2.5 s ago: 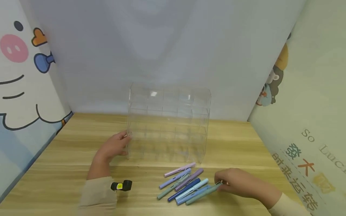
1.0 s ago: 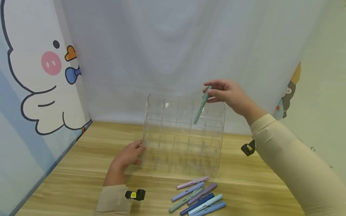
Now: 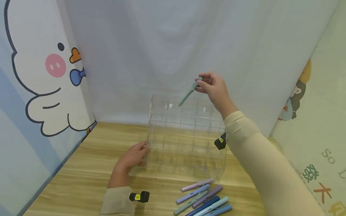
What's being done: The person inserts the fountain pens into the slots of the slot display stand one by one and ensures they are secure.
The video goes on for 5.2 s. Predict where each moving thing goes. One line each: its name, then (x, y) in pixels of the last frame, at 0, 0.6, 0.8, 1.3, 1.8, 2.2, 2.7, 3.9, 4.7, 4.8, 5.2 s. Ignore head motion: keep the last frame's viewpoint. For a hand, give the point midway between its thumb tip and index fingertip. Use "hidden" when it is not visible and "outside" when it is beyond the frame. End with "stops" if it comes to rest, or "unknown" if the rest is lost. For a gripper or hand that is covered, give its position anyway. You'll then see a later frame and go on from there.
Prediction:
medium blue fountain pen: (217, 212) (217, 212) (217, 212) (217, 212) (217, 212) (217, 212) (217, 212) (217, 212) (223, 197) (224, 191) (223, 159)

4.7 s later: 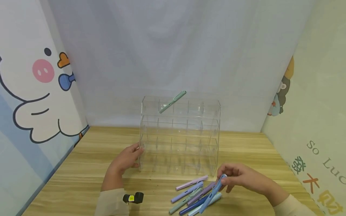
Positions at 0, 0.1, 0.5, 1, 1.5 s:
medium blue fountain pen: (213, 194) (214, 187) (211, 156) (210, 120) (208, 91)
right hand: (216, 174) (216, 166) (211, 137) (209, 106) (209, 81)

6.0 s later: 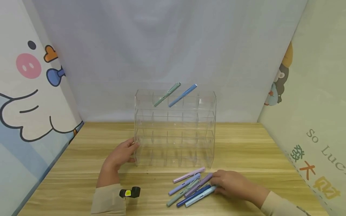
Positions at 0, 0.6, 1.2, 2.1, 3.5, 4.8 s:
pale aqua fountain pen: (201, 196) (204, 163) (213, 118) (209, 82) (198, 95) (199, 95)
right hand: (209, 185) (212, 157) (213, 109) (210, 74) (201, 87) (223, 88)

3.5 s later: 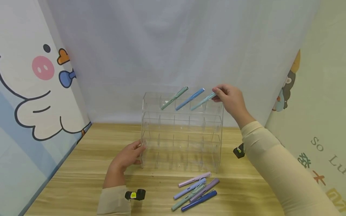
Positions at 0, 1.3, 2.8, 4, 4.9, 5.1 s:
navy blue fountain pen: (199, 201) (199, 201) (199, 201) (200, 200) (210, 179) (215, 166)
right hand: (208, 92) (231, 92) (208, 191) (209, 191) (211, 163) (210, 147)

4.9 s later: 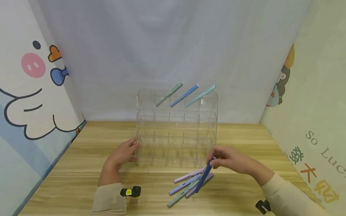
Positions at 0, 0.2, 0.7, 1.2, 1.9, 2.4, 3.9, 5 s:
navy blue fountain pen: (205, 175) (209, 162) (202, 129) (190, 103) (176, 106) (170, 114) stops
right hand: (206, 159) (205, 144) (201, 113) (193, 89) (180, 94) (175, 103) (172, 107) (202, 115)

